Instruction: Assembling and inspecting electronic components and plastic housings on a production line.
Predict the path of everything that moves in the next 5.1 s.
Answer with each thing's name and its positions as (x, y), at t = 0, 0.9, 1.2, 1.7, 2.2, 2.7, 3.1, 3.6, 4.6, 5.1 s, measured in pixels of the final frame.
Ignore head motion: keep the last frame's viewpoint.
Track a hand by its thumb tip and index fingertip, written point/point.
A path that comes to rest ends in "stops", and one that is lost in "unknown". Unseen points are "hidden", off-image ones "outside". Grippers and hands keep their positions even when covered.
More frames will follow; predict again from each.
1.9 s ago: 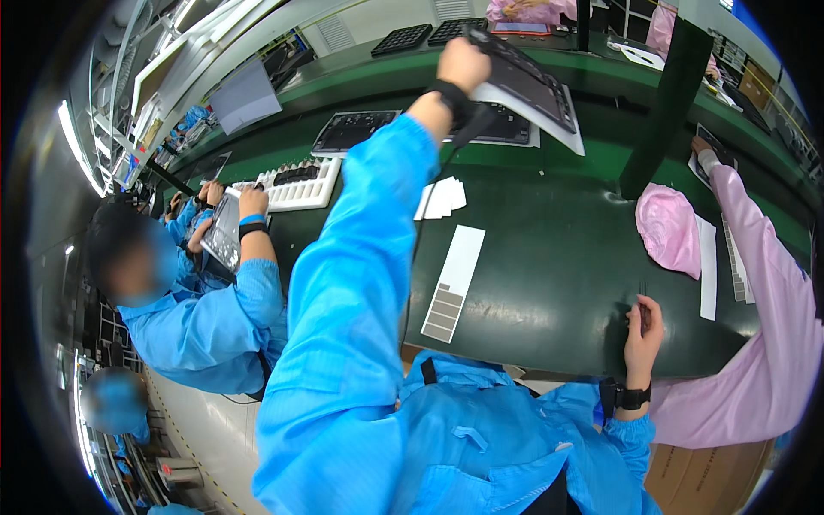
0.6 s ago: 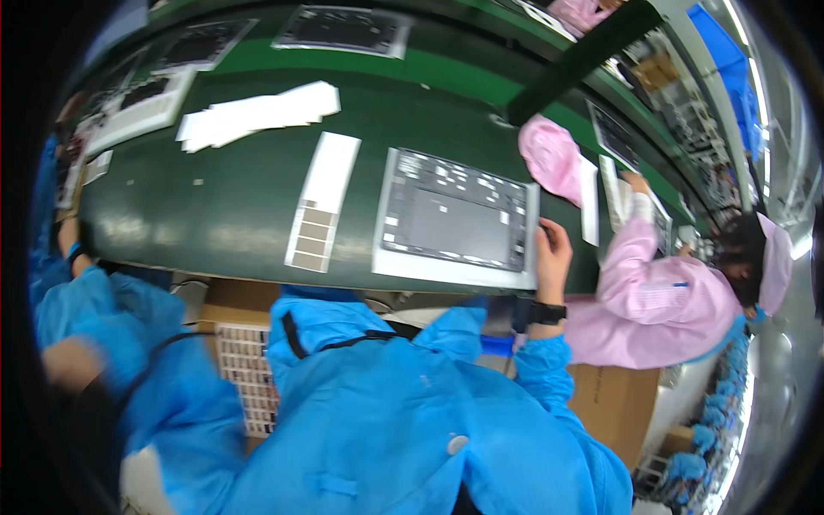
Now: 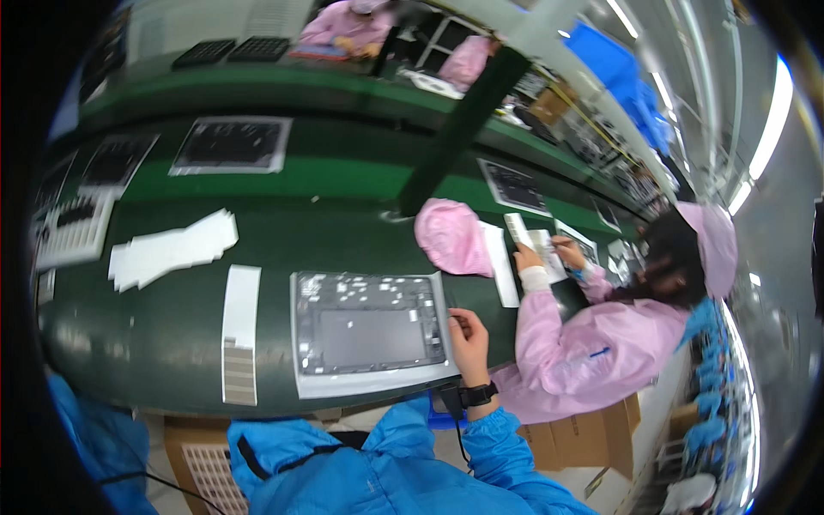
black tweezers: (455, 313) (460, 325) (411, 334) (416, 346) (351, 332) (286, 353) (287, 353) (386, 320) (338, 337) (314, 323)
left hand: (170, 466)/(164, 438) (249, 384)/(246, 351) (261, 372)/(255, 341) (263, 377)/(257, 343) (268, 379)/(250, 340) (273, 380)/(250, 338) (273, 380)/(252, 340) (241, 358)/(240, 321) (313, 375)/(308, 341) (245, 375)/(243, 345)
right hand: (450, 324)/(449, 315) (472, 320)/(451, 316) (406, 328)/(399, 328) (401, 335)/(394, 336) (332, 328)/(328, 330) (272, 350)/(276, 356) (271, 349)/(271, 347) (378, 310)/(371, 308) (326, 332)/(325, 329) (310, 314)/(306, 321)

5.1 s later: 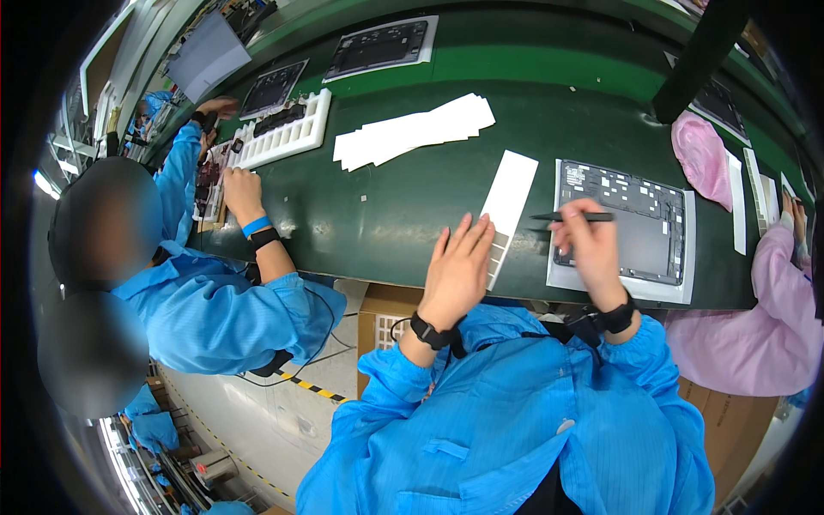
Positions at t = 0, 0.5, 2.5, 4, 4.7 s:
black tweezers: (574, 216) (541, 224) (691, 268) (707, 252) (549, 224)
left hand: (487, 259)/(492, 228) (503, 270)/(492, 229) (648, 295)/(662, 270) (521, 267)/(525, 239) (505, 261)/(499, 219)
right hand: (573, 207)/(565, 212) (528, 219)/(525, 226) (685, 262)/(683, 257) (712, 247)/(704, 246) (538, 220)/(535, 225)

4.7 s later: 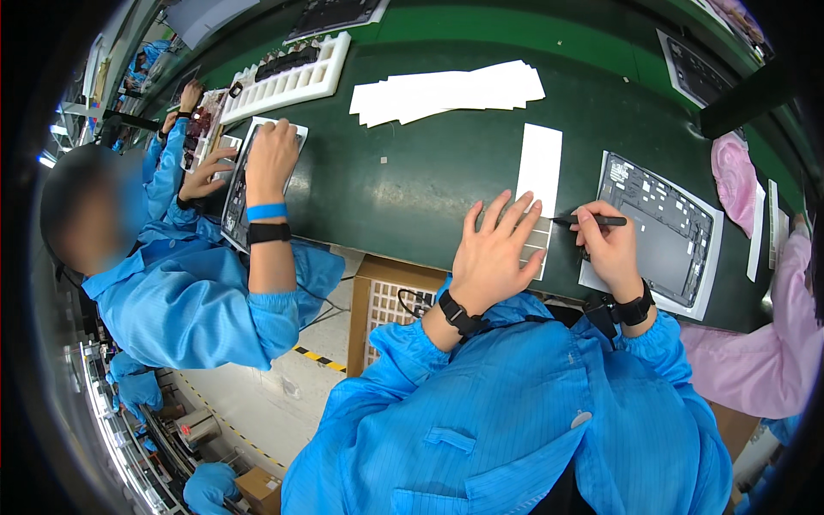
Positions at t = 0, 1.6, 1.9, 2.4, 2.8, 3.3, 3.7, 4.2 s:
black tweezers: (590, 220) (582, 217) (654, 217) (718, 247) (719, 248) (717, 248) (718, 248) (731, 256)
left hand: (538, 252)/(538, 205) (534, 247)/(533, 202) (534, 246)/(534, 200) (658, 305)/(675, 278) (647, 307)/(668, 277) (664, 304)/(678, 271) (687, 282)/(689, 244) (682, 276)/(677, 258)
right hand: (580, 214)/(575, 218) (573, 210)/(568, 209) (647, 204)/(636, 197) (717, 239)/(711, 236) (716, 241)/(711, 239) (713, 244)/(711, 242) (715, 243)/(712, 241) (732, 246)/(724, 249)

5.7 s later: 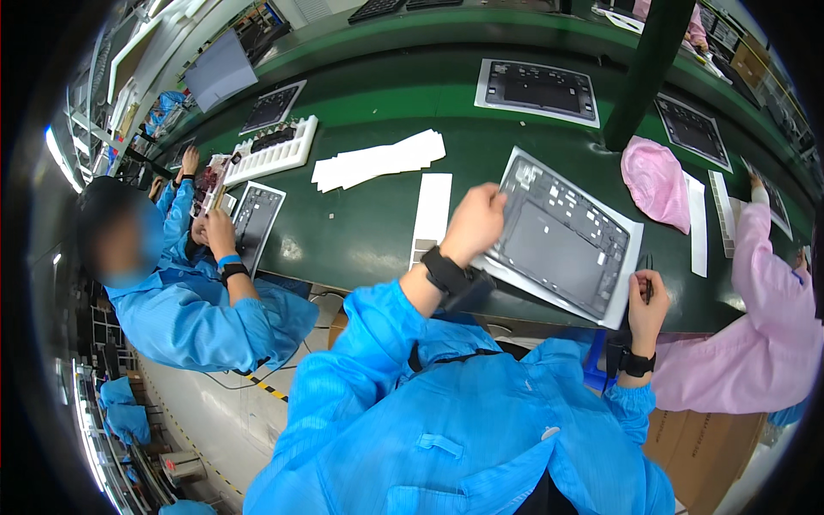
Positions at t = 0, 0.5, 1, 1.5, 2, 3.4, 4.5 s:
dark tablet housing on white sheet: (561, 238) (410, 78) (326, 104) stops
dark tablet housing on white sheet: (538, 90) (538, 90) (538, 90) (521, 95) (476, 57) (559, 245) (559, 245)
black tweezers: (648, 281) (649, 286) (648, 291) (648, 283) (642, 266) (622, 274) (504, 268)
left hand: (503, 197)/(502, 202) (355, 70)/(357, 71) (461, 76)/(450, 80) (469, 85)/(464, 89) (409, 27)/(405, 36) (466, 295)/(463, 263) (465, 282)/(458, 245)
right hand: (633, 278)/(636, 278) (639, 285)/(640, 289) (641, 292)/(642, 293) (640, 287)/(642, 285) (631, 265)/(632, 264) (632, 269)/(620, 262) (488, 263)/(487, 261)

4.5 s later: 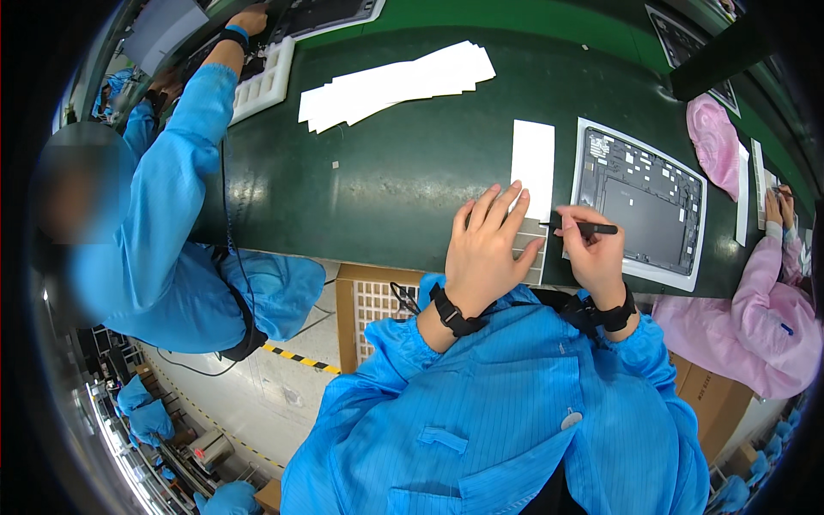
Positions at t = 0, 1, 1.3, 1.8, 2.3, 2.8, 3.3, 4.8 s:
black tweezers: (582, 228) (618, 218) (618, 222) (640, 228) (575, 207) (571, 208) (695, 240) (701, 259)
left hand: (533, 241)/(526, 196) (569, 254)/(568, 226) (571, 256)/(570, 228) (584, 255)/(583, 213) (528, 236)/(518, 188) unknown
right hand: (563, 220)/(559, 216) (607, 212)/(602, 205) (606, 216)/(600, 213) (628, 215)/(619, 215) (563, 200)/(562, 206) (557, 203)/(556, 202) (700, 228)/(692, 222) (696, 254)/(697, 247)

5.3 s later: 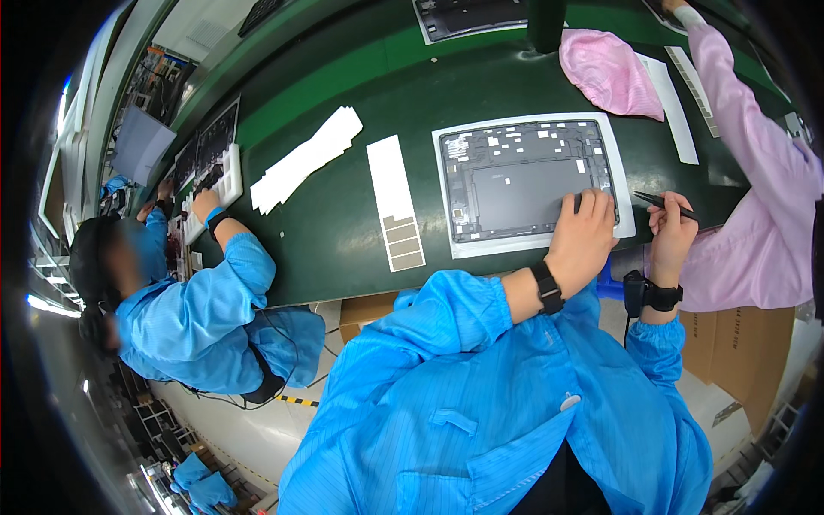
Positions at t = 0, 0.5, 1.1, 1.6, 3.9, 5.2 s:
dark tablet housing on white sheet: (529, 180) (529, 180) (529, 180) (529, 180) (529, 180) (480, 134)
black tweezers: (666, 206) (523, 192) (434, 195) (515, 161) (651, 137) (636, 174)
left hand: (610, 239)/(607, 198) (408, 243)/(397, 217) (413, 244)/(390, 211) (401, 238)/(383, 208) (595, 189)/(586, 167) (385, 106)/(397, 112)
right hand: (669, 194)/(660, 193) (513, 184)/(511, 189) (421, 194)/(424, 199) (503, 151)/(495, 149) (636, 128)/(632, 129) (632, 169)/(624, 159)

